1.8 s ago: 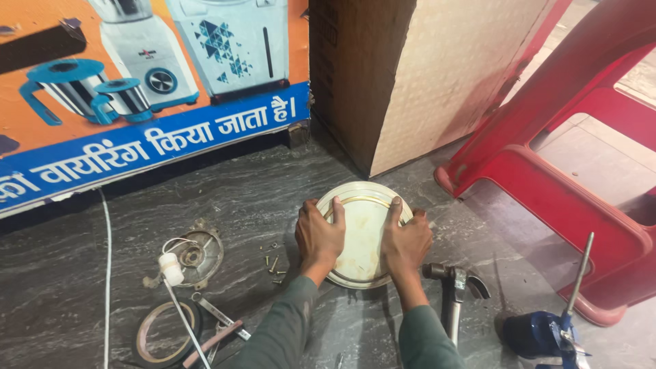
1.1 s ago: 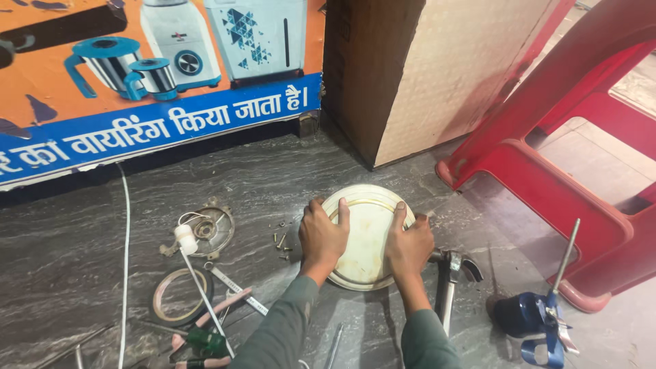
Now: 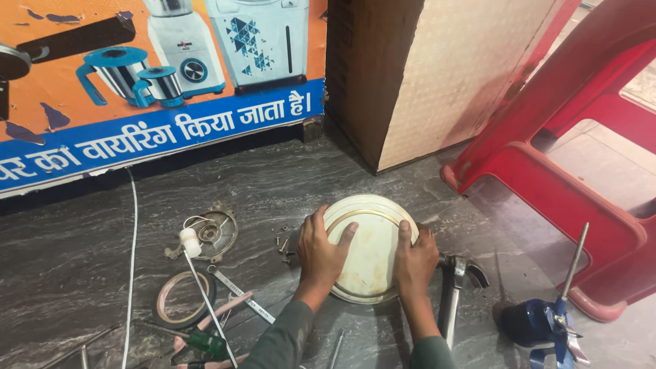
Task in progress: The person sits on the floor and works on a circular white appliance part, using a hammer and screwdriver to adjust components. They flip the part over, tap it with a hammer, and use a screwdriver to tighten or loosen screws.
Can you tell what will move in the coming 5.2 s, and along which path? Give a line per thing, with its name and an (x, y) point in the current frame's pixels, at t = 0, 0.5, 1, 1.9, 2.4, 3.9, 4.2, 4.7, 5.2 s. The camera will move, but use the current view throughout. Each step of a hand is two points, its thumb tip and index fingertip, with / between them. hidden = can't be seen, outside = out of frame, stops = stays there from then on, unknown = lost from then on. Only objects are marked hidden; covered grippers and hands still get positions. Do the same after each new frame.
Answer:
round white fan motor housing: (367, 249) (365, 248) (365, 247) (370, 248) (370, 248) (394, 271) (389, 269) (383, 274) (379, 279)
left hand: (356, 225)/(325, 206) (359, 228)/(324, 208) (356, 226)/(322, 208) (356, 225)/(323, 209) (358, 228)/(322, 213) (330, 248)/(343, 248) (323, 242)/(337, 247) (325, 250)/(334, 255) (333, 259)/(324, 252)
right hand: (404, 223)/(409, 226) (385, 234)/(413, 217) (384, 232)/(411, 219) (418, 222)/(414, 228) (423, 221)/(416, 230) (475, 264)/(455, 257) (471, 265)/(443, 260) (444, 270)/(430, 269) (420, 272)/(421, 256)

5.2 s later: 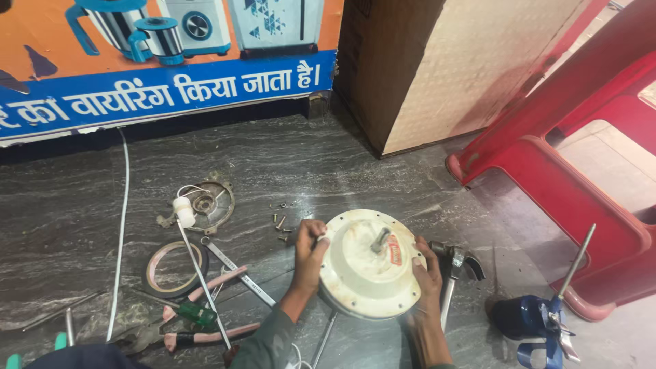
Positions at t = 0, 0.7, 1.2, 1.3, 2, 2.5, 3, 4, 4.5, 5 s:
round white fan motor housing: (372, 263) (371, 259) (369, 258) (365, 259) (366, 260) (375, 245) (380, 242) stops
claw hammer with steel handle: (452, 281) (452, 281) (452, 281) (452, 281) (452, 281) (452, 281) (452, 281) (452, 281) (441, 294) (455, 282)
left hand: (329, 240)/(319, 233) (336, 225)/(337, 215) (332, 233)/(333, 218) (319, 224)/(335, 218) (317, 205)/(348, 207) (332, 208)/(343, 197) (343, 225)/(340, 208) (336, 220)/(339, 208) (343, 225)/(340, 205) (345, 228)/(343, 206)
right hand: (414, 260)/(416, 244) (419, 253)/(412, 245) (427, 253)/(426, 246) (411, 260)/(404, 237) (360, 218)/(382, 240) (375, 201)/(391, 223) (426, 242)/(430, 231) (424, 243)/(422, 230) (437, 274)/(451, 274) (454, 250)/(457, 253)

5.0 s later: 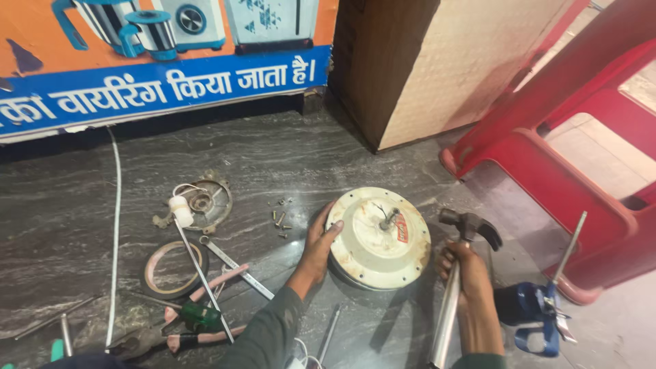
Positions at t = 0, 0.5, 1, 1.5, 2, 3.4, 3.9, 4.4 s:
round white fan motor housing: (378, 237) (373, 241) (371, 241) (375, 240) (376, 242) (374, 244) (373, 244) (374, 251)
claw hammer with steel handle: (456, 272) (463, 285) (457, 290) (443, 285) (448, 271) stops
left hand: (342, 223)/(339, 202) (334, 227)/(333, 204) (331, 228)/(332, 205) (335, 227)/(336, 202) (336, 229)/(336, 206) (326, 211)/(337, 203) (327, 214)/(336, 204) (331, 227)/(333, 209)
right hand: (448, 242)/(452, 245) (440, 259)/(449, 267) (436, 268)/(444, 275) (438, 264)/(446, 267) (421, 237)/(423, 224) (418, 236)/(420, 223) (418, 238)/(421, 225) (421, 246)/(427, 234)

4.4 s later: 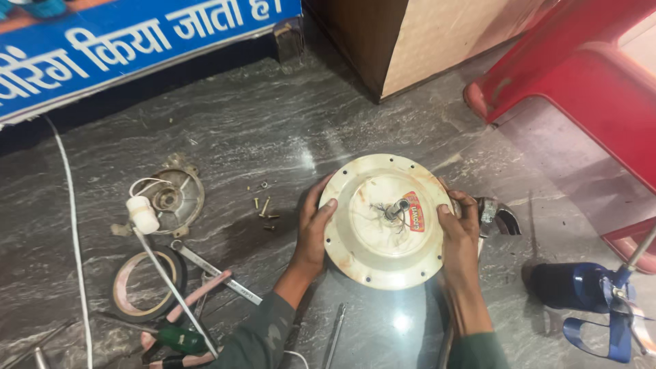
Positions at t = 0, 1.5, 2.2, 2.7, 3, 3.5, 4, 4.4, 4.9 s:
round white fan motor housing: (385, 221) (404, 205) (407, 204) (397, 203) (394, 202) (396, 200) (397, 201) (396, 200) (389, 201)
claw hammer with steel handle: (484, 234) (484, 234) (484, 234) (484, 234) (484, 234) (484, 234) (484, 234) (484, 234) (457, 249)
small metal screw: (272, 216) (286, 204) (328, 237) (369, 267) (375, 266) (372, 268) (369, 270) stops
left hand: (333, 200)/(334, 176) (353, 189)/(323, 169) (341, 187)/(350, 168) (346, 182)/(349, 164) (344, 180)/(347, 163) (344, 180)/(349, 162) (346, 177)/(350, 159) (346, 178)/(350, 161) (339, 179)/(344, 160)
right hand: (442, 210)/(449, 194) (306, 194)/(292, 179) (307, 202)/(308, 190) (381, 259)/(381, 250) (391, 269)/(389, 259) (391, 270)/(383, 262) (383, 255)/(385, 255) (419, 227)/(427, 240) (456, 240)/(460, 249)

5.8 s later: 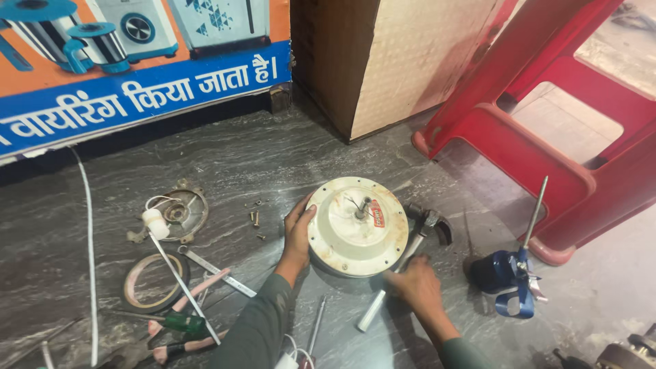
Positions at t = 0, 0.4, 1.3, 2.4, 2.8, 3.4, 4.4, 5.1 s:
claw hammer with steel handle: (408, 254) (439, 256) (439, 256) (439, 256) (439, 256) (438, 241) (399, 247) (429, 252)
left hand: (314, 208)/(317, 194) (314, 207)/(318, 192) (360, 198)/(319, 193) (362, 202)/(329, 191) (365, 194)/(349, 174) (367, 203)/(351, 178) (364, 196)/(357, 187) (360, 195)/(352, 186)
right hand: (386, 275)/(414, 266) (386, 214)/(399, 195) (369, 208)/(390, 219) (372, 212)/(393, 216) (373, 207)/(399, 216) (421, 235)/(449, 228) (389, 257)/(394, 244) (415, 255)/(423, 241)

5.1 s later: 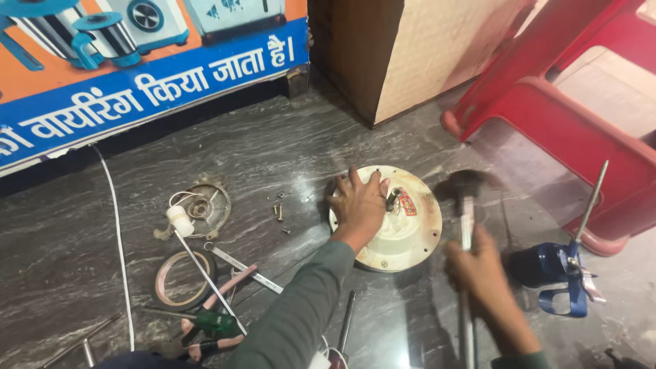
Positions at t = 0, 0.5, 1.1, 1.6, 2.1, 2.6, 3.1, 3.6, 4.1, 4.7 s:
round white fan motor housing: (387, 218) (386, 216) (378, 218) (381, 224) (376, 239) (376, 239) (379, 219) (381, 219) (381, 222) (373, 259)
claw hammer with steel handle: (466, 246) (475, 281) (476, 260) stops
left hand: (385, 181)/(376, 172) (385, 181)/(378, 172) (358, 171)/(342, 178) (356, 173)/(344, 185) (358, 185)/(340, 195) (353, 191)/(340, 201) (357, 167)/(352, 182) (355, 171)/(343, 186) (356, 173)/(342, 190) (345, 213)/(331, 224)
right hand: (446, 244)/(453, 229) (465, 269)/(475, 271) (427, 196)/(429, 216) (428, 208)/(425, 226) (423, 203)/(419, 237) (421, 201)/(420, 237) (424, 178)/(423, 209) (427, 182)/(428, 211) (424, 185)/(427, 213) (420, 217)/(418, 251)

